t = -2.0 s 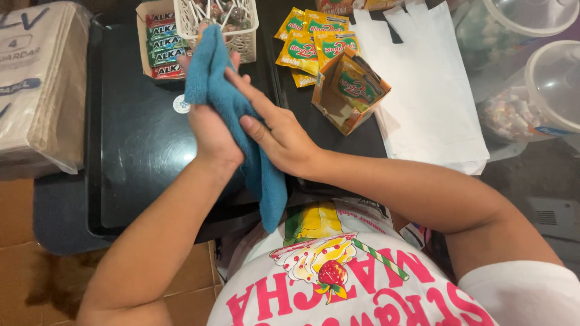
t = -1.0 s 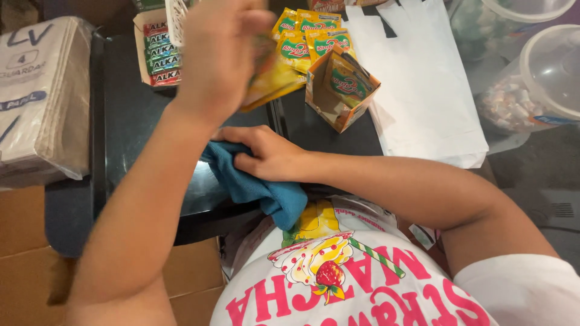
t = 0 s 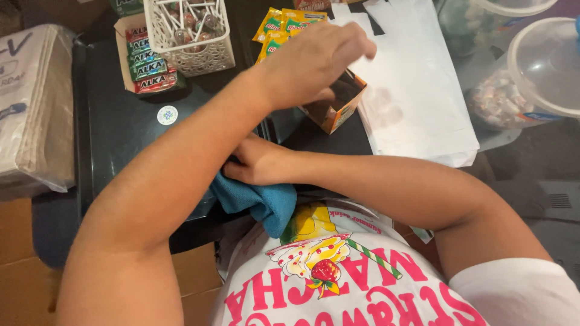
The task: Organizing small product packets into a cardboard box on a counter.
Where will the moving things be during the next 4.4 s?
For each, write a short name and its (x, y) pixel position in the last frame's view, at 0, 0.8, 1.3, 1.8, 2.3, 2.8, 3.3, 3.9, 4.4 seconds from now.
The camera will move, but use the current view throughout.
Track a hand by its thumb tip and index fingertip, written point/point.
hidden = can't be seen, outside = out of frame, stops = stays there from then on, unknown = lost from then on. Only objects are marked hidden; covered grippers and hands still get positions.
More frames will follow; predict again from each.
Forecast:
blue cloth: (258, 199) (253, 195) (233, 144) (226, 112) (242, 123) (225, 107) (201, 118) (225, 126) (208, 134)
yellow drink-mix packet: (275, 50) (285, 58) (261, 63) (230, 69) (187, 78) (205, 101) (185, 56) (191, 91) (164, 81)
left hand: (328, 95)/(366, 56) (276, 73)/(303, 25) (192, 32)/(188, 47) (203, 63)/(174, 19) (189, 80)/(169, 59) (192, 73)/(194, 46) (132, 81)/(194, 35) (161, 66)/(175, 52) (127, 87)/(185, 39)
right hand: (227, 168)/(215, 157) (231, 161)/(199, 142) (238, 113)/(227, 73) (238, 114)/(219, 60) (240, 79)/(246, 24) (221, 127)/(219, 61) (210, 161)/(200, 92) (227, 138)/(225, 60) (219, 138)/(190, 93)

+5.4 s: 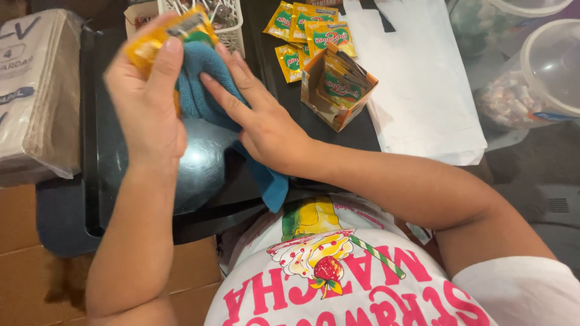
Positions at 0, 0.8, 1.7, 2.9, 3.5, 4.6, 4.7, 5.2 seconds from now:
blue cloth: (217, 104) (260, 186) (266, 189) (220, 84) (255, 134) (217, 116) (227, 107) (248, 160)
yellow drink-mix packet: (172, 47) (344, 61) (337, 89) stops
yellow drink-mix packet: (330, 39) hidden (334, 38) hidden (229, 80) (203, 44) (207, 52) (220, 85)
left hand: (168, 39)/(171, 24) (346, 48)/(347, 35) (317, 48)/(341, 27) (228, 97)/(238, 74) (221, 71)/(207, 26) (169, 78)/(207, 36) (191, 78)/(220, 43) (194, 73)/(205, 57)
right hand: (255, 122)/(204, 81) (239, 160)/(210, 143) (243, 167)/(224, 151) (236, 120)/(230, 51) (231, 110)/(233, 64) (222, 133)/(206, 71) (225, 116)/(214, 56) (236, 123)/(216, 64)

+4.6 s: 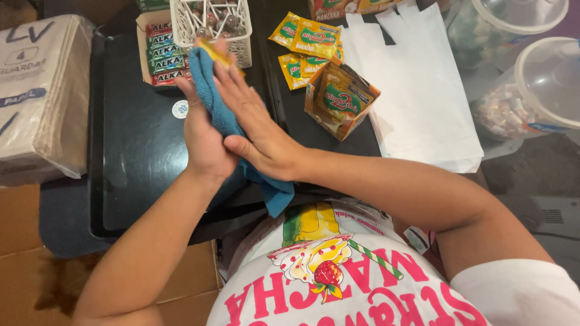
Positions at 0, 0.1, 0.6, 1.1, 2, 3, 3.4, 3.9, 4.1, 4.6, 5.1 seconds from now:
blue cloth: (227, 122) (235, 114) (255, 165) (259, 139) (253, 147) (251, 180) (252, 189) (250, 192) (247, 192) (255, 195) (243, 173)
yellow drink-mix packet: (216, 54) (218, 62) (228, 93) (194, 90) (213, 82) (219, 61) (333, 80) (344, 88) (338, 99) stops
yellow drink-mix packet: (316, 39) (316, 39) (316, 39) (316, 39) (316, 39) (316, 39) (316, 39) (316, 39) (317, 41) (317, 47) (287, 54)
left hand: (182, 85)/(218, 46) (203, 86)/(230, 53) (204, 81)/(214, 66) (132, 85)/(203, 62) (196, 72)/(192, 62) (226, 71)/(227, 43) (312, 75)/(327, 69) (328, 90)/(333, 71) (332, 75)/(344, 43) (303, 64)/(332, 27) (236, 9)/outside
right hand: (231, 139)/(217, 79) (234, 122)/(225, 65) (245, 129)/(228, 73) (265, 96)/(255, 61) (249, 108)/(241, 57) (240, 148)/(217, 109) (235, 154)/(211, 124) (228, 156)/(216, 138) (230, 158)/(216, 142) (231, 160)/(224, 149) (231, 128)/(227, 105)

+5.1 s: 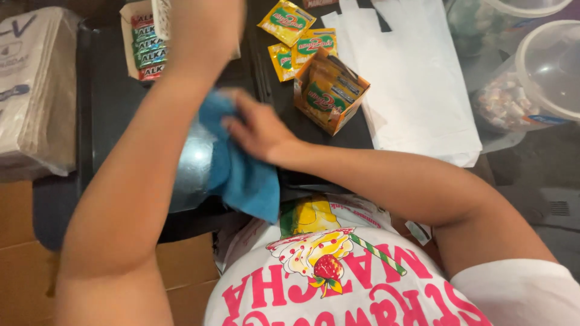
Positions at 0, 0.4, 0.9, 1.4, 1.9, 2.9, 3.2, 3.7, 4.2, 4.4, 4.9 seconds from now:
blue cloth: (237, 168) (247, 153) (254, 150) (244, 157) (258, 162) (257, 149) (257, 148) (259, 181) (264, 191) stops
yellow drink-mix packet: (281, 42) (237, 53) (207, 74) (233, 66) (224, 60) (242, 57) (220, 69) (186, 66) (320, 61) (340, 58) (340, 71)
left hand: outside (196, 63)/(213, 39) (222, 85)/(215, 62) (221, 77)/(220, 54) (198, 83)/(234, 59) (203, 73)/(247, 59) (203, 74)/(230, 52) (179, 68)/(158, 47) (310, 41)/(316, 29) (334, 31)/(337, 27) (340, 57)/(336, 43)
right hand: (223, 122)/(220, 97) (225, 108)/(221, 90) (232, 86)/(231, 73) (228, 126)/(221, 98) (225, 108)/(223, 91) (234, 91)/(234, 74) (236, 91)/(235, 67) (225, 143)/(209, 129) (225, 158)/(214, 144) (226, 160)/(222, 145) (229, 163)/(227, 150)

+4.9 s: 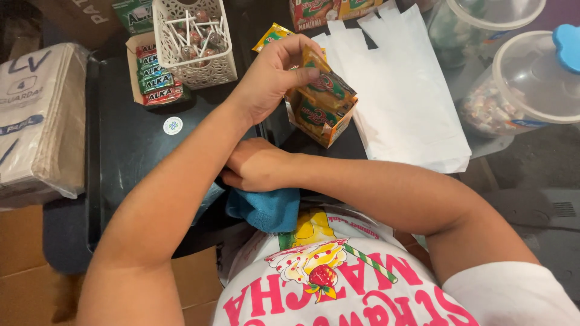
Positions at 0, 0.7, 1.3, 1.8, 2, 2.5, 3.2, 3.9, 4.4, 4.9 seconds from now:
blue cloth: (263, 205) (262, 205) (263, 206) (263, 208) (263, 202) (252, 159) (250, 171) (230, 155) (221, 148) (227, 147)
yellow drink-mix packet: (326, 84) (323, 90) (322, 101) stops
yellow drink-mix packet: (274, 38) (274, 38) (274, 38) (277, 39) (265, 24) (213, 84) (180, 72) (197, 69) (180, 65) (207, 114)
left hand: (324, 72)/(320, 59) (317, 78)/(317, 70) (290, 78)/(304, 29) (270, 48)/(285, 32) (249, 9)/(240, 37) (233, 94)/(216, 48) (187, 95)/(188, 67) (196, 84)/(195, 65) (160, 99)/(203, 60) (190, 87)/(198, 81)
right hand: (227, 176)/(224, 163) (226, 177)/(224, 163) (225, 175)/(223, 161) (226, 180)/(222, 167) (227, 164)/(206, 141) (249, 94)/(247, 80) (215, 117)/(201, 80) (218, 133)/(199, 88) (213, 143)/(193, 100) (230, 127)/(214, 73)

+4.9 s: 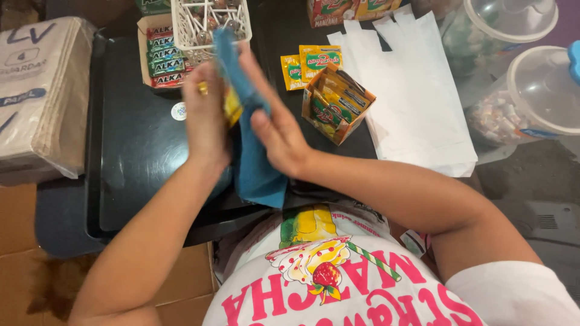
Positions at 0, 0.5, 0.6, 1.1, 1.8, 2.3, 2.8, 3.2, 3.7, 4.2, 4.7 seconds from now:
blue cloth: (249, 136) (240, 146) (243, 151) (254, 185) (256, 191) (258, 193) (259, 194) (259, 194) (258, 193) (258, 194) (240, 146)
yellow drink-mix packet: (229, 101) (180, 74) (189, 76) (321, 67) (356, 95) (359, 103) (357, 103) (362, 105) (352, 102) stops
yellow drink-mix packet: (320, 59) (320, 59) (320, 59) (320, 59) (320, 59) (320, 59) (320, 59) (320, 59) (320, 59) (321, 63) (219, 29)
left hand: (213, 73)/(216, 68) (167, 63)/(195, 32) (179, 59)/(188, 32) (296, 39)/(306, 43) (342, 82)/(347, 84) (321, 117)/(333, 99) (319, 115)/(327, 107) (320, 108)/(332, 102) (333, 114)/(335, 98) (312, 71)/(307, 40) (199, 4)/outside
right hand: (256, 116)/(243, 60) (223, 141)/(211, 92) (232, 141)/(214, 93) (241, 169)/(210, 157) (237, 172)/(225, 161) (232, 170)/(224, 163) (230, 171)/(212, 156) (234, 173)/(227, 166) (234, 171)/(224, 161) (231, 175)/(217, 165) (246, 117)/(247, 102)

